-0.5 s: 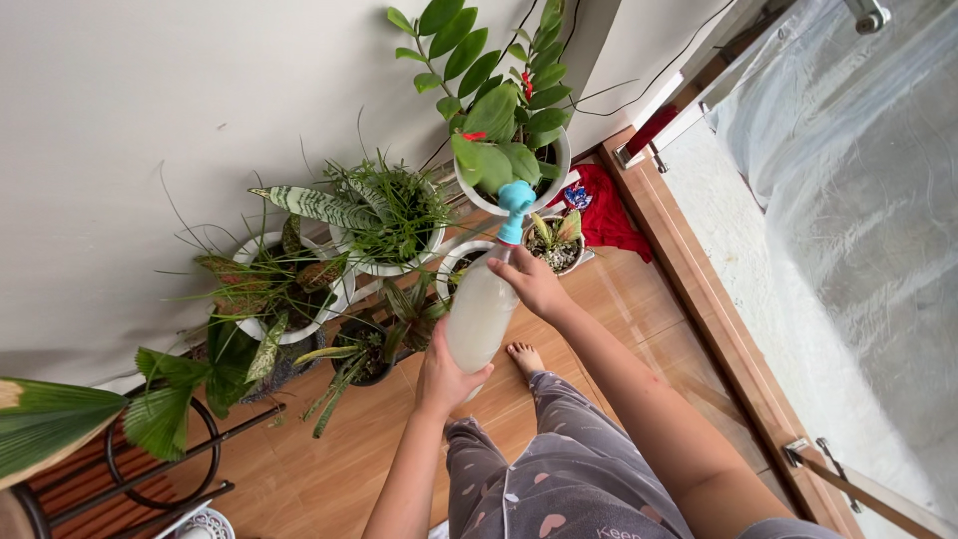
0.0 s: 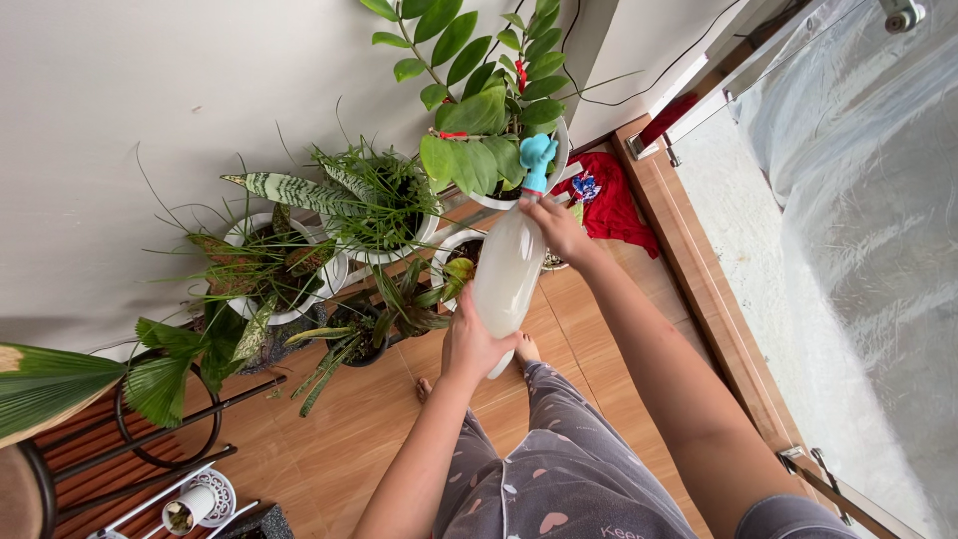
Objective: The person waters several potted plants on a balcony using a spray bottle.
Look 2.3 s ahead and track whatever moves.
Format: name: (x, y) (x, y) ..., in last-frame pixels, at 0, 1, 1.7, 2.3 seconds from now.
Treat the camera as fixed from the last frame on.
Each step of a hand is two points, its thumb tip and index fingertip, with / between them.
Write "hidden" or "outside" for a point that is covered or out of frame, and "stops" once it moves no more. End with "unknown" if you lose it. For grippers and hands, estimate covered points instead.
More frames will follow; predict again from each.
translucent plastic bottle with blue spray nozzle: (510, 264) (499, 238) (509, 230) (471, 271)
left hand: (519, 336)/(466, 281) (511, 313)/(456, 261) (522, 301)/(467, 248) (489, 338)/(432, 293)
right hand: (524, 202)/(521, 203) (514, 167)/(514, 202) (525, 156)/(525, 189) (481, 207)/(489, 227)

